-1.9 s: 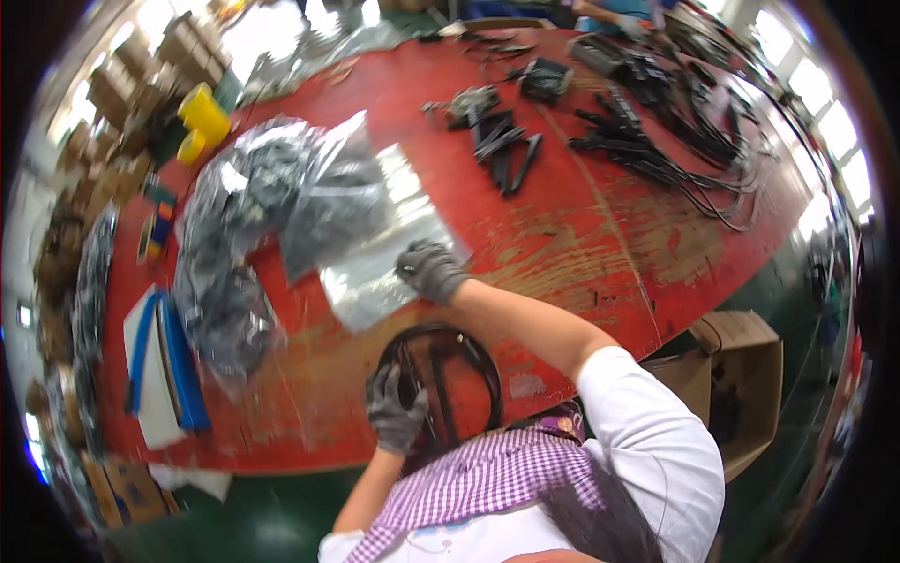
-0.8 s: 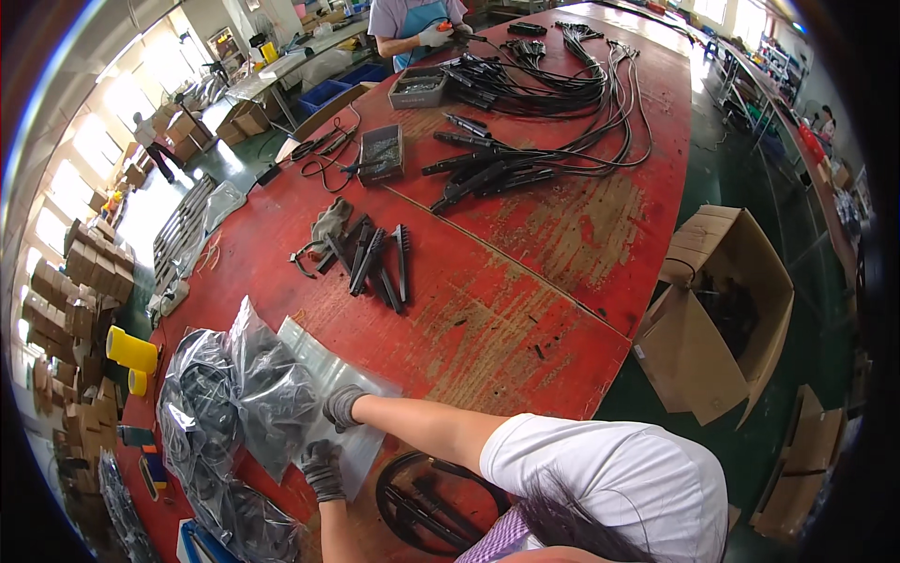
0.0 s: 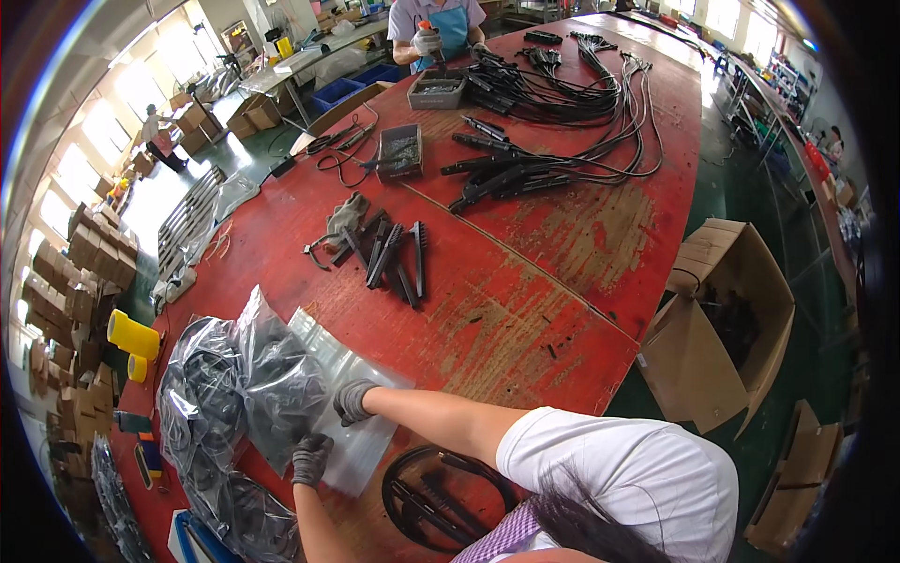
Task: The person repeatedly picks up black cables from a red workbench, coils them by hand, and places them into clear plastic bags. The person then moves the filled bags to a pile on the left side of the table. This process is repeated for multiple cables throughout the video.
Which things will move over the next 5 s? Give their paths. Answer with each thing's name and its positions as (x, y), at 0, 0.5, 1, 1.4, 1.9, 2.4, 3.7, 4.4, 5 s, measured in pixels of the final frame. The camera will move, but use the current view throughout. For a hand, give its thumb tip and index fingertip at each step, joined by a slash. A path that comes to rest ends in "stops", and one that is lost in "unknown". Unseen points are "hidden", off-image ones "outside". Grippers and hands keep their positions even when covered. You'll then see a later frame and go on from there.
black hose with spray gun: (447, 498) (447, 498) (447, 498) (447, 498) (447, 498) (447, 498) (447, 498) outside (244, 433)
black brush attachment: (453, 504) (453, 504) (453, 504) (453, 504) (453, 504) (453, 504) hidden outside hidden
clear plastic bag: (352, 411) (346, 410) (335, 425) (334, 415) (352, 417) (370, 426) (441, 464) outside (250, 437)
left hand: (329, 441)/(327, 440) (311, 455)/(305, 454) (289, 430)/(284, 427) (303, 435)/(297, 424) (360, 481)/(343, 458) (377, 490)/(369, 487) (442, 523)/(435, 520) outside (256, 476)/(253, 476)
right hand: (349, 426)/(349, 416) (331, 416)/(338, 412) (335, 406)/(320, 405) (339, 380)/(341, 371) (430, 409)/(400, 403) (458, 427)/(442, 423) (529, 469)/(501, 480) (477, 465)/(427, 473) (325, 423)/(323, 420)

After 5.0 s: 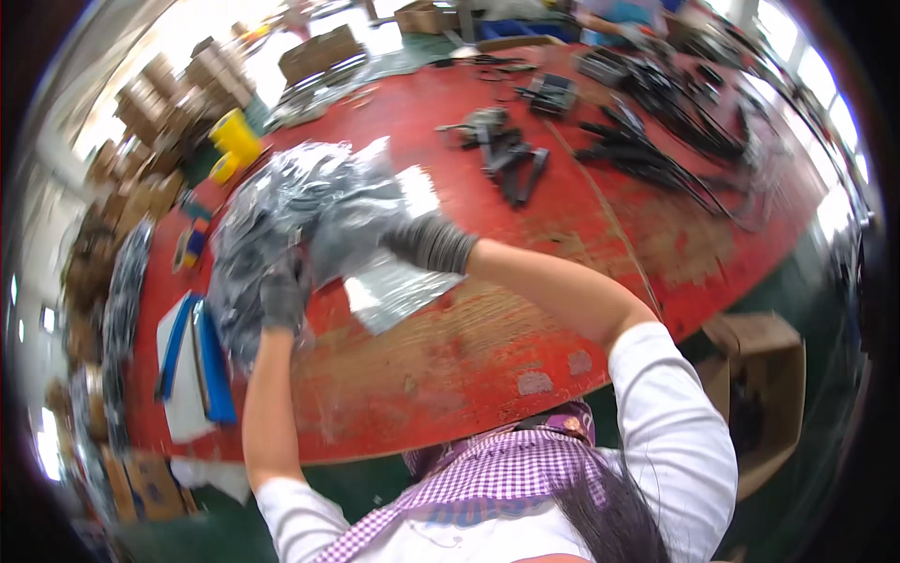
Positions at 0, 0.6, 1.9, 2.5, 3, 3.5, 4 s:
black hose with spray gun: hidden (644, 171) (581, 323) (397, 286) (417, 379) (397, 373) (437, 357)
left hand: (303, 264)/(300, 264) (516, 369)/(523, 358) (520, 307)/(524, 304) (242, 355)/(248, 369) (342, 359)/(367, 366) (289, 311)/(312, 323) (404, 303)/(412, 336)
right hand: (396, 242)/(396, 239) (624, 187)/(633, 175) (542, 359)/(540, 352) (611, 265)/(618, 264) (452, 325)/(458, 315) (467, 355)/(475, 345) (448, 294)/(473, 279)

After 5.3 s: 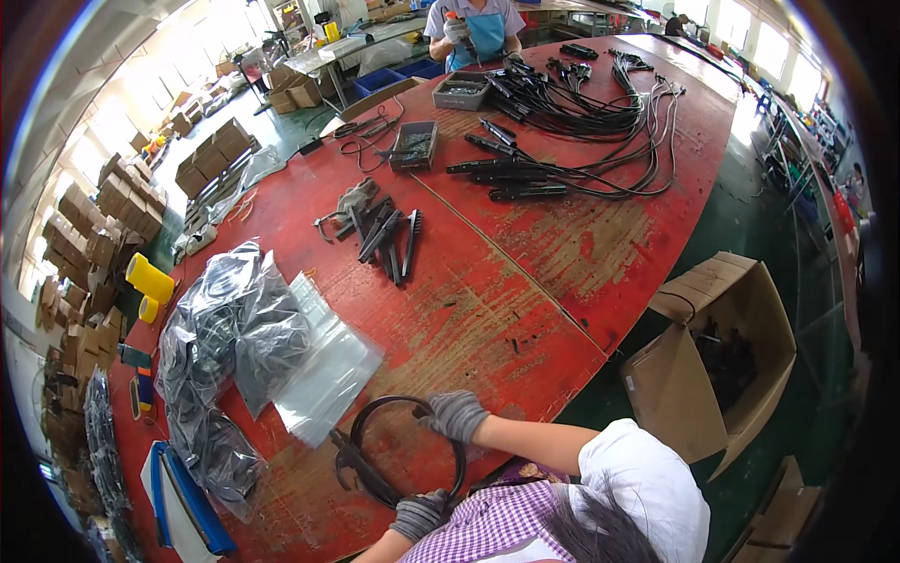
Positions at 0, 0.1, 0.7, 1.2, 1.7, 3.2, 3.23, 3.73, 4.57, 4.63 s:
black hose with spray gun: (401, 450) (404, 452) (410, 456) (396, 472) (418, 466) (422, 457) (423, 457) (403, 479) stops
left hand: (457, 504)/(441, 501) (452, 499)/(438, 489) (408, 464)/(367, 442) (384, 480)/(347, 463) (392, 477)/(354, 460) (368, 430)/(368, 424) (363, 419)/(374, 413) (347, 419)/(344, 412) (293, 425)/(288, 422) (308, 427)/(303, 425)
right hand: (423, 424)/(428, 401) (425, 431)/(423, 400) (429, 425)/(418, 402) (413, 444)/(401, 422) (380, 379)/(384, 375) (330, 371)/(329, 367) (340, 379)/(334, 375) (370, 411)/(367, 400) (357, 397)/(358, 390) (353, 399)/(354, 391)

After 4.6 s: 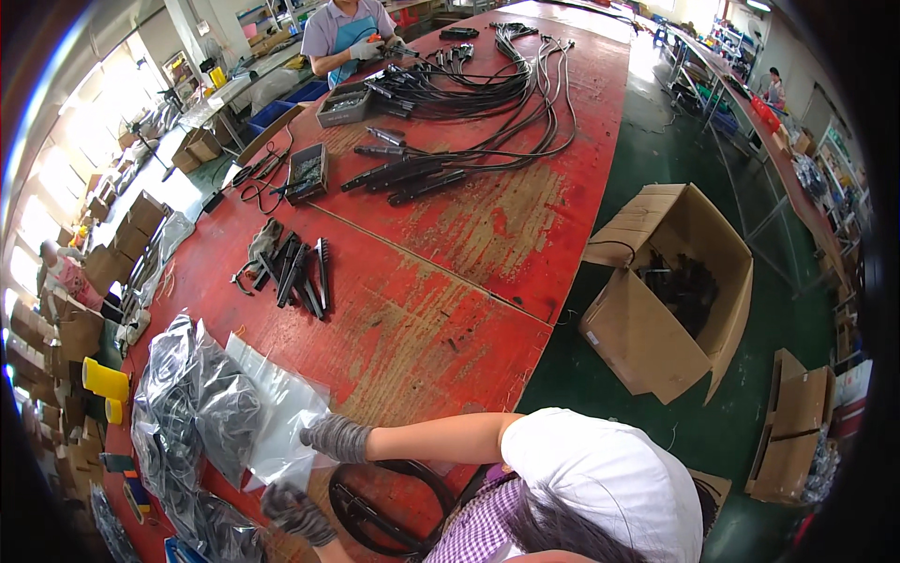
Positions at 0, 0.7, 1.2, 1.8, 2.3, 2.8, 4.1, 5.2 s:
black hose with spray gun: (391, 507) (391, 507) (391, 507) (391, 507) (370, 492) (353, 507) (338, 506) outside
clear plastic bag: (284, 426) (289, 426) (311, 436) (367, 514) (361, 505) (351, 513) (327, 523) outside
black brush attachment: (323, 274) (323, 274) (323, 274) (323, 274) (323, 274) (323, 274) (377, 517) outside
left hand: (284, 487)/(279, 486) (284, 484)/(282, 480) (331, 502)/(316, 484) outside (418, 560)/(412, 552) (428, 558)/(412, 546) (373, 536)/(366, 541) outside
right hand: (316, 446)/(313, 439) (312, 439)/(306, 428) (380, 431)/(354, 430) (444, 507)/(456, 491) (440, 472)/(427, 479) (333, 325)/(324, 322) (384, 505)/(375, 505) (275, 511)/(271, 508)

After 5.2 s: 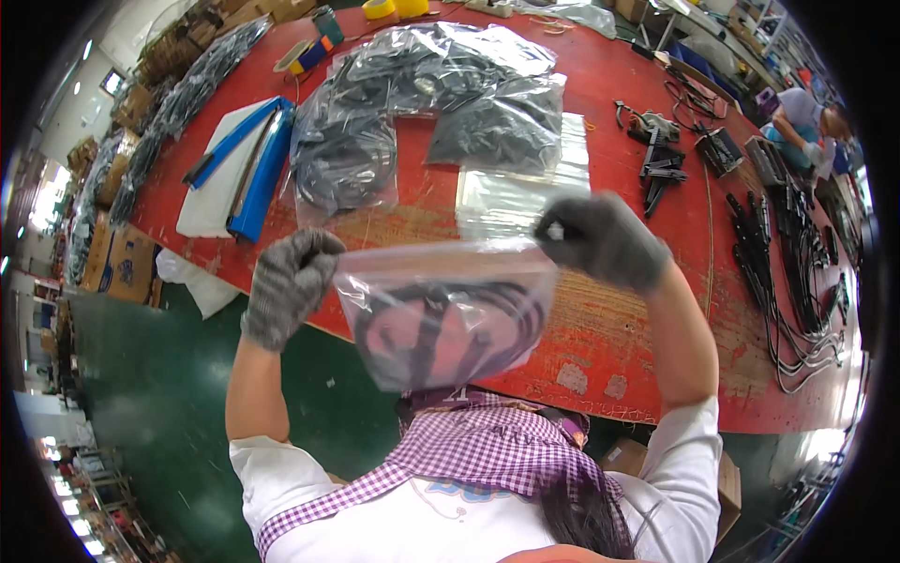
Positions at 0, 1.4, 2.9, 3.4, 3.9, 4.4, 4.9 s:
black hose with spray gun: hidden (736, 267) (592, 232) (504, 327) (492, 311) (536, 334) (545, 304)
left hand: (327, 257)/(334, 250) (493, 313)/(496, 301) (358, 167)/(347, 191) (443, 263)/(457, 270) (429, 233)/(441, 217) (541, 250)/(525, 297) (555, 392)/(532, 367)
right hand: (546, 244)/(545, 237) (732, 281)/(749, 277) (704, 328)/(708, 330) (537, 280)/(558, 270) (543, 316)/(559, 314) (578, 282)/(599, 270) (621, 255)/(575, 240)

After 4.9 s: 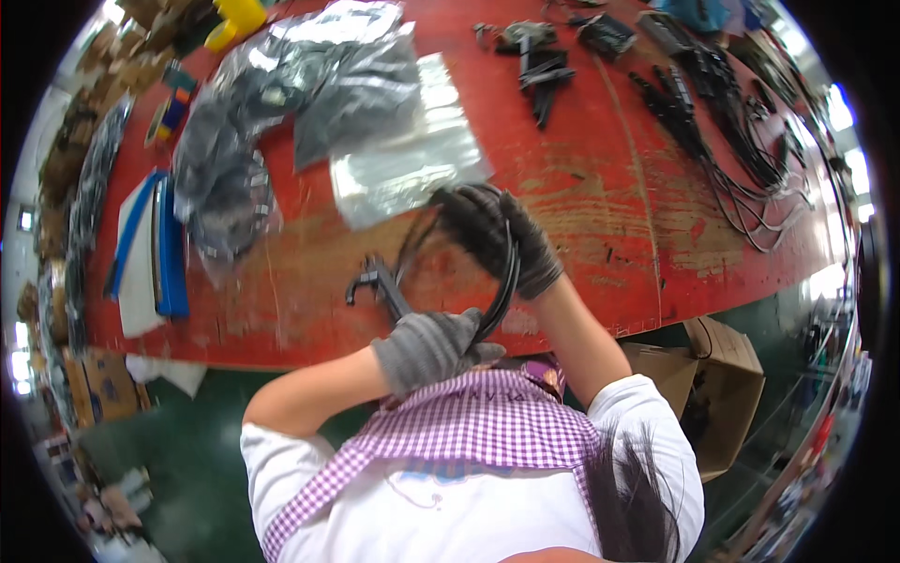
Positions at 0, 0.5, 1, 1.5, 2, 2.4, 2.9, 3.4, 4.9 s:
black hose with spray gun: (450, 267) (432, 293) (433, 296) (432, 295) (436, 296) (426, 310) (438, 300) (438, 300) (425, 298)
black brush attachment: hidden (545, 104) (545, 104) (549, 96) (465, 270) (428, 306) (435, 301) stops
left hand: (495, 354)/(465, 335) (396, 290)/(352, 262) (415, 296)/(388, 257) (417, 296)/(390, 256) (417, 296)/(388, 259) (415, 295)/(393, 264) (427, 299)/(398, 261) (413, 265)/(399, 250) (326, 187)/(338, 171)
right hand: (516, 185)/(462, 186) (477, 282)/(484, 247) (472, 273)/(470, 244) (544, 118)/(563, 113) (508, 319)/(498, 278) (435, 272)/(427, 262) (415, 157)/(421, 150) (404, 109)/(414, 114) (420, 157)/(420, 140)

